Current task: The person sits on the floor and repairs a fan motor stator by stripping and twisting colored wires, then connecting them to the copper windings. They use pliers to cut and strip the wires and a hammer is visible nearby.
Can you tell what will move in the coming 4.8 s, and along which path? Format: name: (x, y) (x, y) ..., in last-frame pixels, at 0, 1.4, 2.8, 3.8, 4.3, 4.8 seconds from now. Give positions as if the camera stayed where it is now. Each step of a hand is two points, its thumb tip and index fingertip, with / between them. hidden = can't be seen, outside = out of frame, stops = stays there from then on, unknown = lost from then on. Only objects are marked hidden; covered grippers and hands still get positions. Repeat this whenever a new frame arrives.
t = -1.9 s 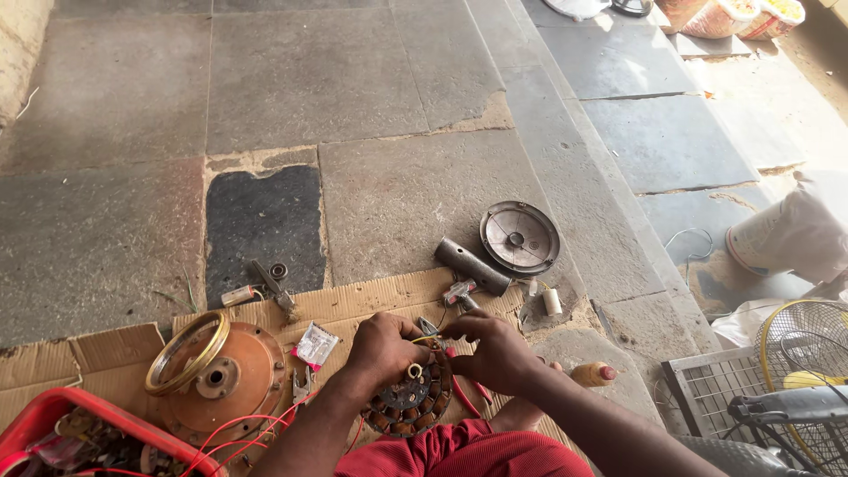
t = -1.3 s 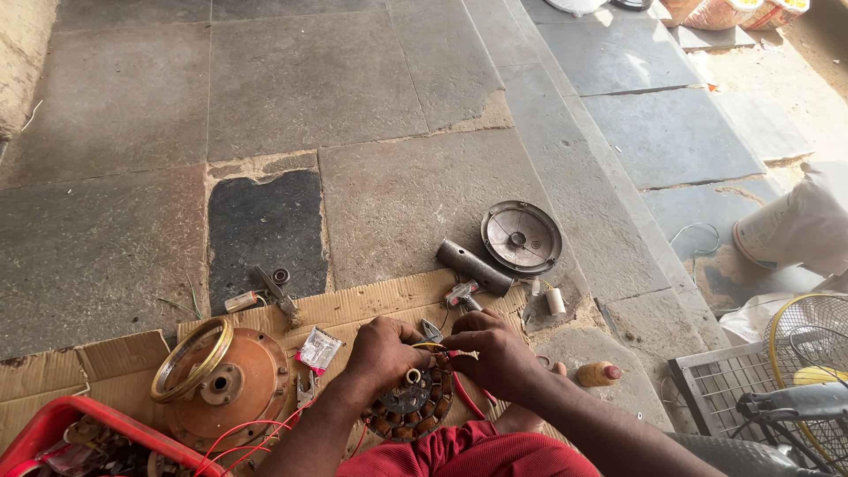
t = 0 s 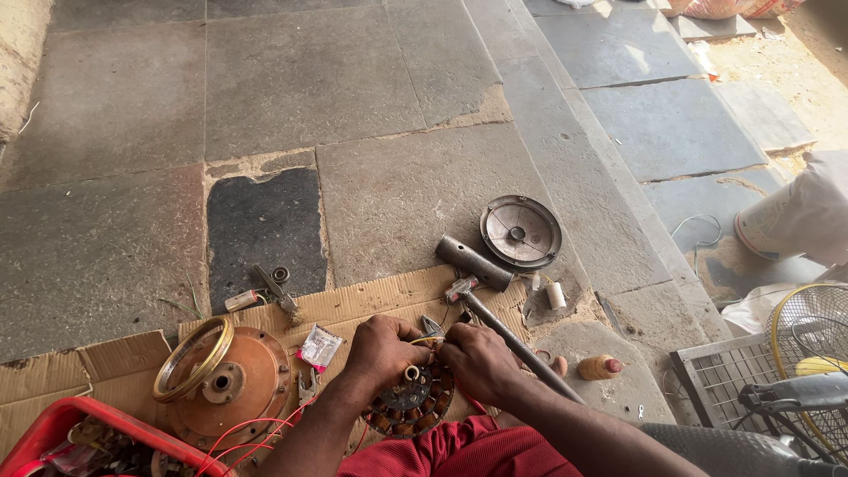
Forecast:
bunch of colored lead wires: (427, 341) (429, 340) (421, 344) (417, 346) (415, 344) (402, 341)
right hand: (442, 346)/(450, 357) (443, 342)/(446, 342) (439, 343)/(447, 349) (438, 349)/(443, 352) (438, 343)/(447, 351) (442, 358)/(431, 346)

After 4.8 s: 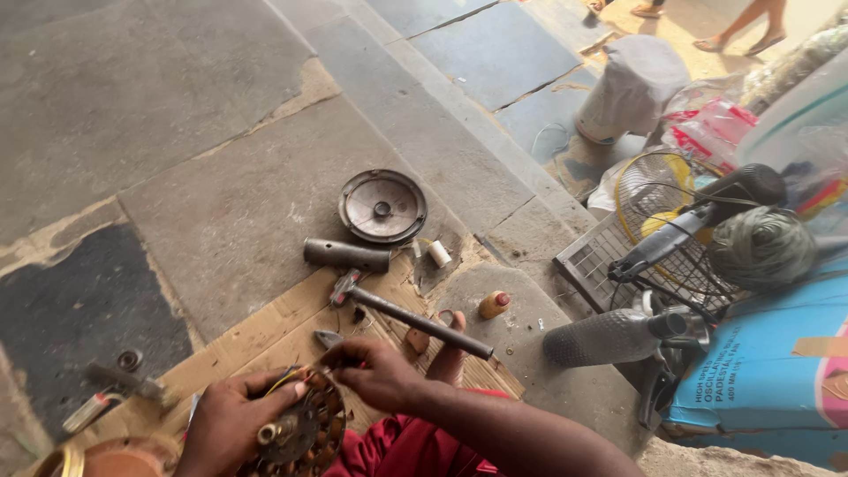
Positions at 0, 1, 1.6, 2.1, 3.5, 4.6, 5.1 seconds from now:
fan motor stator with copper windings: (288, 432) (304, 419) (308, 418) (314, 414) (302, 422) stops
bunch of colored lead wires: (288, 379) (293, 356) (294, 356) (300, 352) (294, 364) stops
left hand: (302, 381)/(304, 374) (306, 378)/(305, 367) (303, 377)/(307, 365) (311, 372)/(305, 356) (301, 373)/(298, 364) (304, 379)/(305, 389) (306, 379)/(312, 384)
right hand: (337, 375)/(324, 368) (336, 377)/(324, 368) (327, 372)/(322, 367) (330, 361)/(318, 357) (315, 383)/(317, 377) stops

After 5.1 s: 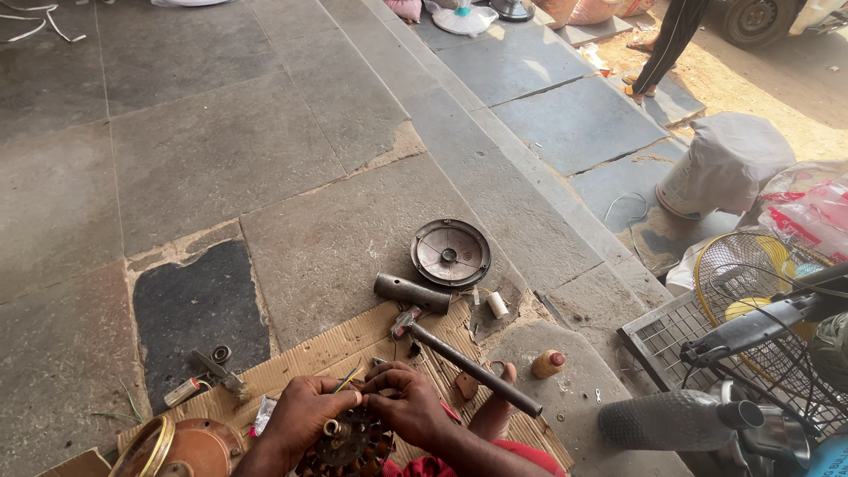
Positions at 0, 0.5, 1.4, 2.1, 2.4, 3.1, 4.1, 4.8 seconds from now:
fan motor stator with copper windings: (344, 440) (343, 434) (343, 437) (330, 427) stops
bunch of colored lead wires: (350, 379) (345, 375) (363, 370) (355, 363) (386, 350) outside (308, 422) (347, 432)
left hand: (355, 397)/(359, 403) (343, 388)/(348, 389) (351, 385)/(354, 380) (263, 373)/(262, 361) (294, 466)/(282, 437) outside (260, 441)/(259, 426) (331, 460)/(332, 449)
right hand: (364, 403)/(366, 398) (369, 396)/(369, 393) (364, 374)/(358, 354) (404, 362)/(399, 357) (427, 371)/(421, 361) (407, 437)/(402, 425) (362, 428)/(364, 402) (386, 421)/(380, 410)

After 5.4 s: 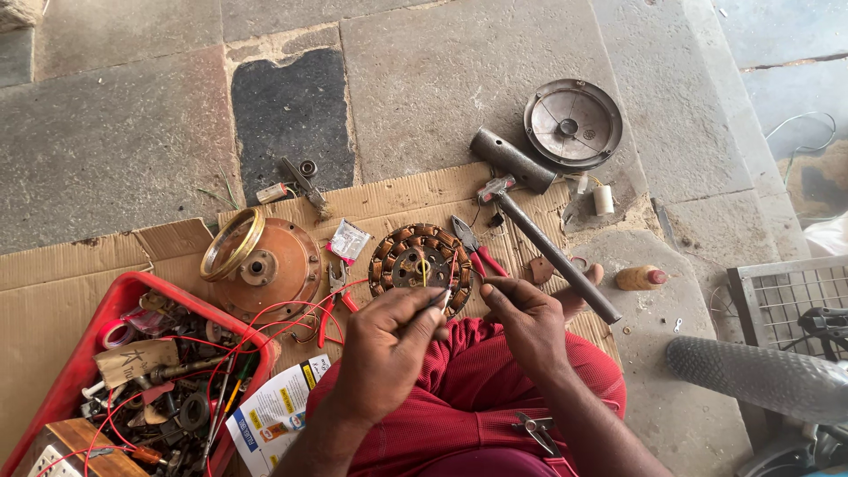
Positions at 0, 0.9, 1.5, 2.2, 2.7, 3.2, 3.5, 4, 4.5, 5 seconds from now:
bunch of colored lead wires: (439, 288) (455, 271) stops
left hand: (434, 309)/(444, 291) (463, 287)/(465, 272) (467, 292)/(466, 280) (466, 297)/(467, 288) stops

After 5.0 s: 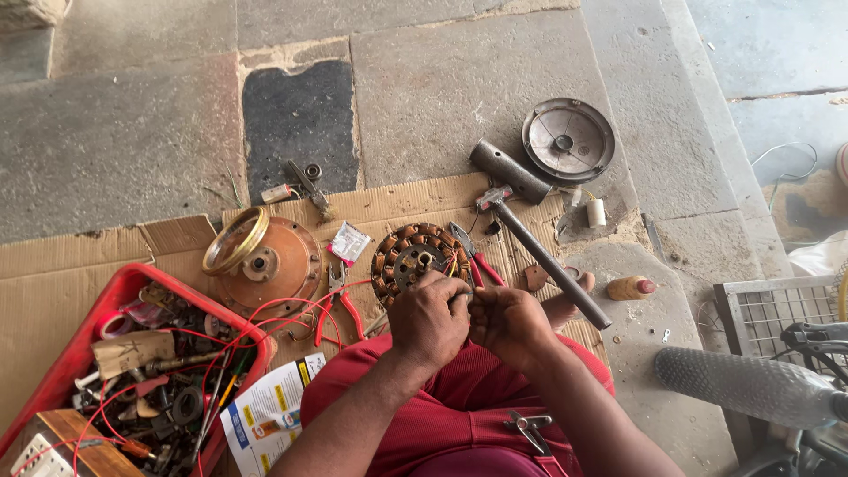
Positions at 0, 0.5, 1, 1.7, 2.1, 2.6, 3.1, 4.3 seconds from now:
right hand: (483, 286)/(471, 293) (474, 305)/(481, 290) (490, 303)/(479, 295) (486, 293)/(471, 298) (475, 305)/(482, 288) (485, 297)/(477, 293) (481, 301)/(482, 290) (554, 409)/(555, 380)

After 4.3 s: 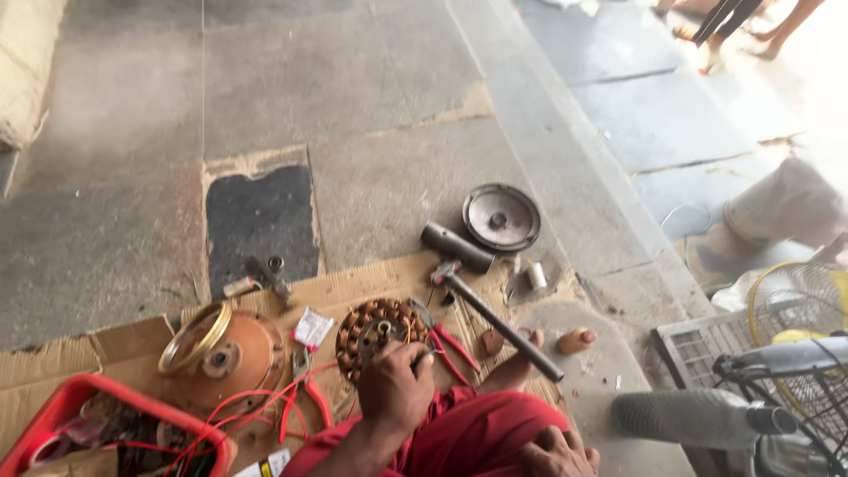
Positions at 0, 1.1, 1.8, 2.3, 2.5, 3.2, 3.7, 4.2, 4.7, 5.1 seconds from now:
bunch of colored lead wires: (419, 342) (428, 339) (426, 331) (426, 336) (427, 329) stops
metal wire stripper with red handles: hidden (517, 429) (477, 377) (451, 387) (448, 380) (450, 370) (456, 358) (459, 366) (452, 358) (452, 359)
left hand: (429, 356)/(426, 351) (437, 345)/(430, 341) (433, 336)/(431, 331) (438, 337)/(434, 333) (438, 334)/(434, 330) stops
right hand: outside/(523, 447) (523, 433)/(529, 413) (450, 388)/(451, 381) (424, 403)/(426, 386) (421, 402)/(431, 380) (422, 391)/(436, 366) (432, 380)/(431, 367) (445, 400)/(440, 373) (441, 395)/(431, 373) (438, 392)/(432, 371)

